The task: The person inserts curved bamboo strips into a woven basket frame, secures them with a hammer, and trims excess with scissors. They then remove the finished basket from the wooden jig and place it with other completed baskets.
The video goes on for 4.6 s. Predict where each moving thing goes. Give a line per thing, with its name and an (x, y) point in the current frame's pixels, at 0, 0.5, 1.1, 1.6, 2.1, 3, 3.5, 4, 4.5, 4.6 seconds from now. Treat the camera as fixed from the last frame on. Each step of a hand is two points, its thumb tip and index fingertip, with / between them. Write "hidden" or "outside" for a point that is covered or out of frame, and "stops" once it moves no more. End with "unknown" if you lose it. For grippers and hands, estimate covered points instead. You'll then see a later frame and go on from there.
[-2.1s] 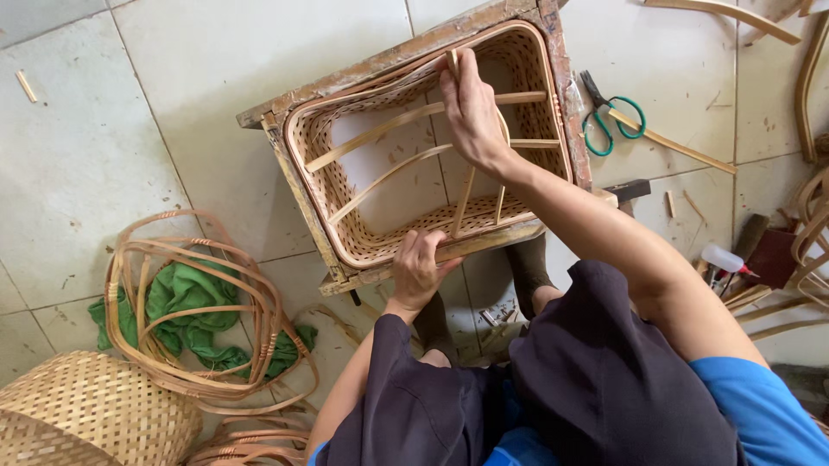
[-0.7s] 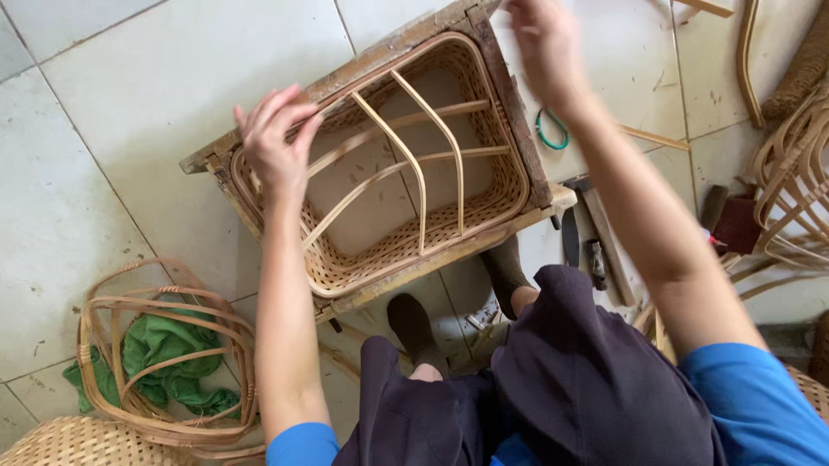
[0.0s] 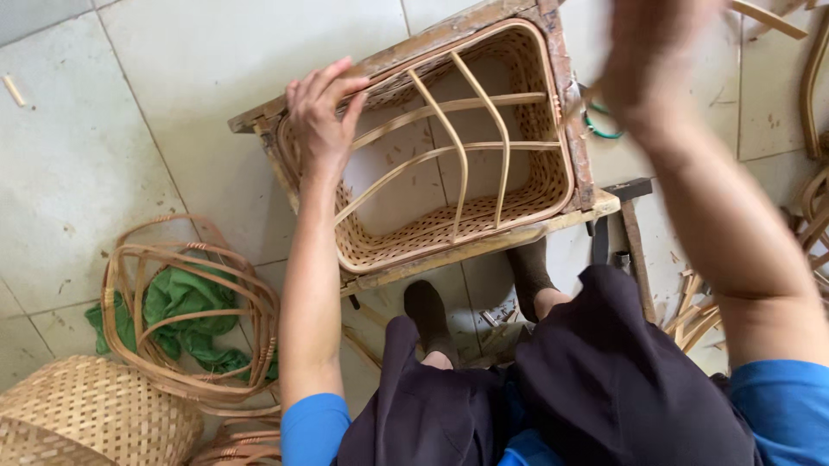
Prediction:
curved bamboo strip: (583, 101) (447, 158) (410, 172) (431, 201) (505, 48) stops
curved bamboo strip: (767, 17) (767, 17) (767, 17) (767, 17) (678, 47) (422, 112) (448, 108) (459, 98) (447, 102) (414, 79)
left hand: (365, 90)/(361, 81) (393, 69)/(390, 60) (363, 69)/(360, 63) (347, 104)/(347, 99) (341, 120)/(335, 119) (359, 14)/(353, 13) (374, 12)/(367, 12) (378, 4)/(371, 4) (364, 21)/(364, 15) (341, 36)/(355, 10)
right hand: (617, 4)/outside (423, 70)/(416, 67) (389, 102)/(390, 90) (387, 114)/(381, 96) (674, 20)/(670, 18) outside/(410, 7) (416, 23)/(414, 16) (417, 44)/(427, 32) (417, 58)/(406, 19) (568, 30)/outside

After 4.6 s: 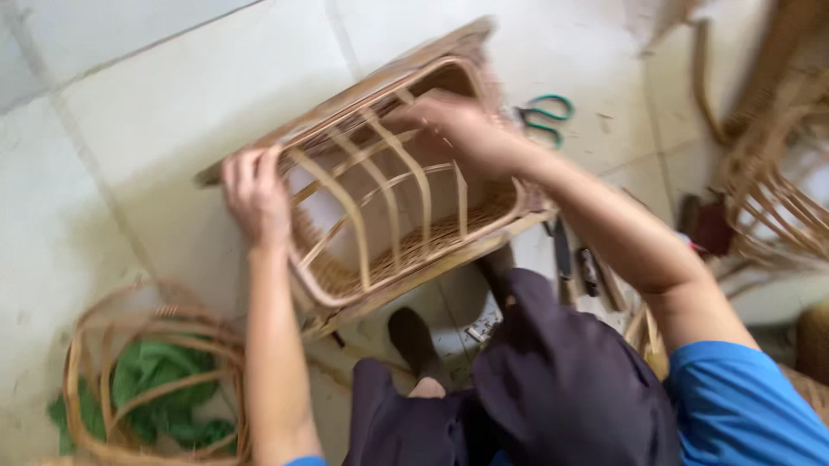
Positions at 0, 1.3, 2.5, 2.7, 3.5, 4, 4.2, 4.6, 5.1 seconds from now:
wooden-handled hammer: (604, 278) (291, 135) (369, 68) (458, 45) (543, 189) (459, 247) (435, 239) (342, 268) (262, 210)
left hand: (269, 164)/(278, 146) (247, 163)/(249, 150) (261, 129)/(267, 122) (259, 135)/(265, 128) (265, 228)/(218, 204) (306, 274)/(276, 248) (307, 271)/(280, 242) (244, 264)/(269, 238) (308, 252)/(294, 233)
right hand: (442, 144)/(409, 110) (347, 153)/(314, 114) (428, 95)/(409, 53) (487, 80)/(479, 39) (561, 216)/(551, 182) (502, 279)/(468, 231) (490, 269)/(443, 220) (411, 254)/(356, 246) (335, 212)/(288, 196)

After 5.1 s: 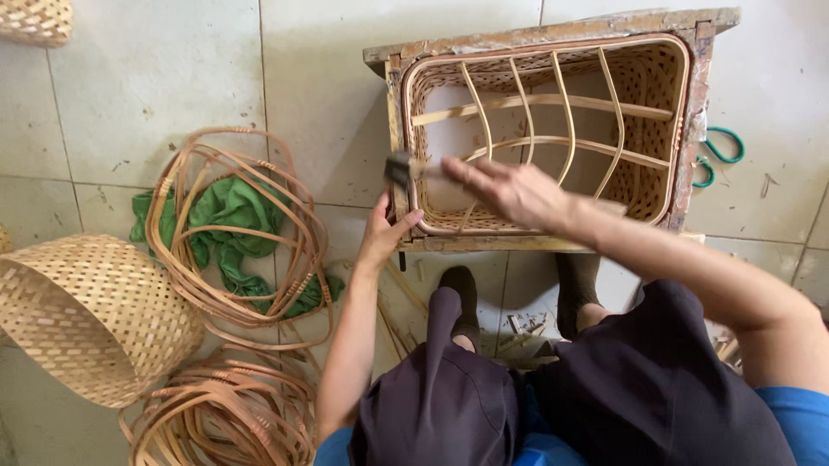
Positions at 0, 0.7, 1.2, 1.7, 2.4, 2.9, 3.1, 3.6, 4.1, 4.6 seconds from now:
rectangular woven bamboo basket: (544, 136) (544, 136) (544, 136) (544, 136) (544, 136) (544, 136) (514, 157) (511, 190) (496, 196) (492, 193)
worn wooden jig frame: (547, 135) (547, 135) (547, 135) (547, 135) (547, 135) (547, 135) (518, 153) (515, 166) (500, 180) (491, 192)
wooden-handled hammer: (438, 173) (429, 82) (443, 223) (784, 249) (674, 253) (663, 277) stops
curved bamboo strip: (620, 129) (620, 129) (620, 129) (620, 129) (620, 129) (620, 129) (620, 129) (620, 129) (620, 129) (556, 185)
left hand: (421, 213)/(410, 186) (415, 212)/(395, 171) (335, 194)/(344, 170) (615, 235)/(650, 216) (483, 99)/(477, 51) (472, 96)/(456, 63) (471, 104)/(454, 80) (428, 153)/(433, 116) (440, 144)/(443, 119) (430, 119)/(430, 111)
right hand: (471, 193)/(445, 162) (456, 104)/(437, 62) (482, 224)/(440, 199) (736, 251)/(750, 244) (642, 269)/(672, 254) (663, 152)/(686, 120) (682, 72)/(647, 60) (718, 130)/(668, 107) (692, 114)/(658, 90) (523, 130)/(535, 136)

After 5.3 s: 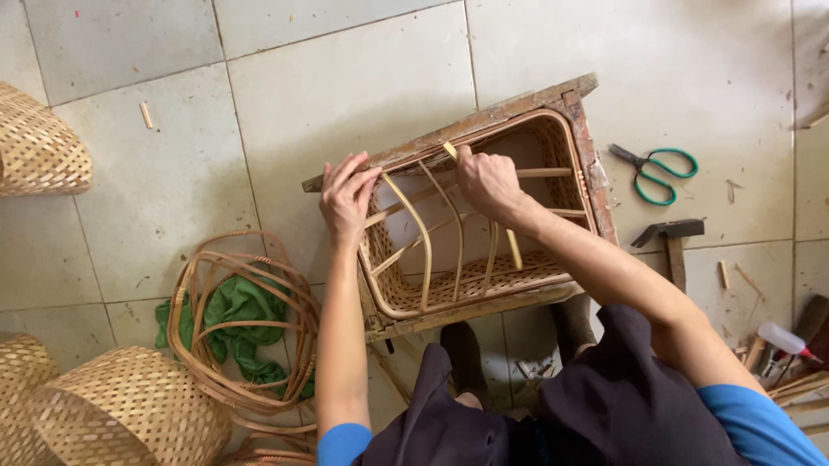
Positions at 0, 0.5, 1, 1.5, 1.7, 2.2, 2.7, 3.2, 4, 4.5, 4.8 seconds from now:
green-handled scissors: (652, 170) (652, 170) (652, 170) (652, 170) (652, 170) (652, 170) (629, 196) (636, 139) (505, 169) (485, 163) (484, 165)
curved bamboo strip: (503, 220) (463, 219) (440, 231) (588, 201) (720, 154) (718, 234) (705, 170) stops
curved bamboo strip: (494, 233) (459, 216) (435, 240) (560, 303) (706, 186) (692, 267) (687, 253) (687, 253) hidden hidden hidden
curved bamboo strip: (460, 228) (463, 247) (432, 235) (568, 256) (706, 167) (698, 245) (689, 252) (689, 252) hidden hidden hidden
curved bamboo strip: (425, 236) (425, 236) (429, 263) (580, 188) (711, 148) (696, 237) hidden hidden hidden hidden hidden
left hand: (373, 177)/(374, 170) (375, 176)/(373, 176) (368, 185)/(364, 183) (395, 180)/(398, 176) (421, 166)/(421, 161) (418, 181)/(424, 176) (425, 204)/(429, 185) stops
right hand: (463, 160)/(471, 168) (428, 183)/(436, 179) (404, 205)/(409, 207) (557, 178)/(567, 167) (686, 111)/(707, 135) (644, 185)/(664, 171) (639, 193)/(650, 185) (634, 154)/(636, 131) (514, 169)/(516, 123) (491, 171)/(482, 125) (487, 175)/(484, 129)

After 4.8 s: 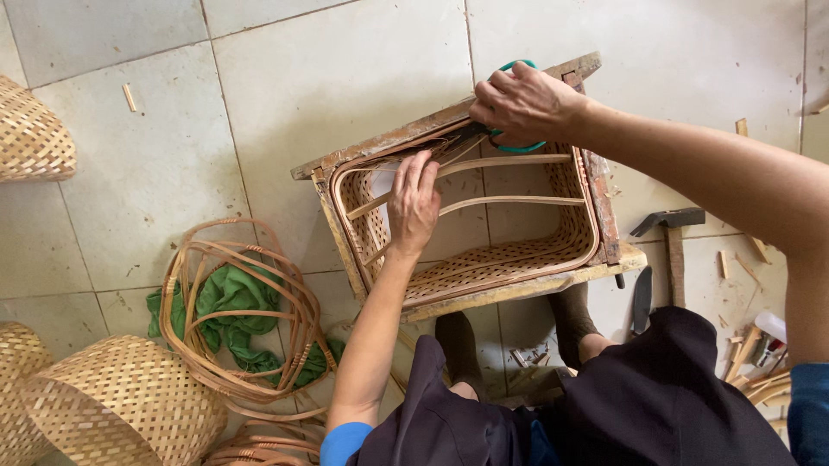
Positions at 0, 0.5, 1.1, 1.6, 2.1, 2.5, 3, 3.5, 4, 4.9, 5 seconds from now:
green-handled scissors: (494, 126) (489, 127) (481, 127) (472, 129) (463, 129) (458, 131) (453, 132) (439, 137) stops
left hand: (424, 183)/(430, 162) (424, 184)/(431, 163) (423, 180)/(430, 159) (427, 184)/(430, 164) (427, 184)/(433, 172) (425, 187)/(429, 170) (428, 186)/(430, 172) stops
right hand: (492, 147)/(489, 97) (470, 116)/(482, 102) (466, 117)/(469, 103) (463, 141)/(469, 107) (467, 144)/(460, 99) (444, 121)/(450, 103) (441, 124)/(447, 109) (438, 142)/(437, 114) (428, 128)/(435, 113) (412, 140)/(423, 123) (420, 138)/(428, 122)

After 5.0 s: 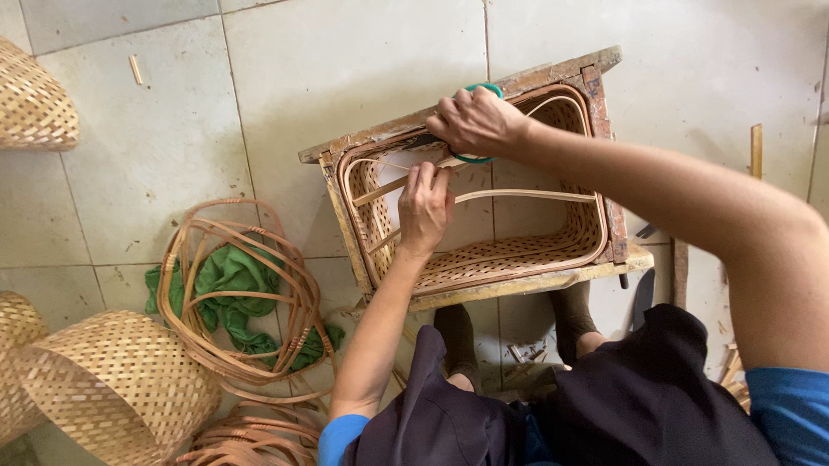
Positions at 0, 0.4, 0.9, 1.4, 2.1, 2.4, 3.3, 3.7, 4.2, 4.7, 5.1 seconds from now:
green-handled scissors: (456, 133) (450, 136) (446, 142) (444, 140) (432, 137) (429, 138) (658, 99) (643, 149) stops
dark-bladed knife: (642, 299) (642, 299) (642, 299) (642, 299) (642, 299) (642, 299) (642, 299) (642, 299) (642, 299) (701, 291) (524, 117)
left hand: (442, 182)/(443, 171) (440, 184)/(440, 170) (445, 187)/(445, 172) (444, 187)/(446, 169) (446, 190)/(447, 172) (447, 188)/(446, 169) (432, 184)/(442, 154) (423, 193)/(432, 165) (390, 186)/(392, 160) (438, 185)/(436, 149) (459, 173)/(451, 138)
right hand: (437, 128)/(447, 112) (423, 131)/(437, 117) (444, 158)/(441, 104) (435, 146)/(458, 115) (424, 132)/(426, 114) (406, 134)/(420, 119) (639, 102)/(666, 92) (668, 165)/(679, 149) (662, 307)/(666, 300) (697, 270)/(705, 265) (465, 142)/(427, 124)

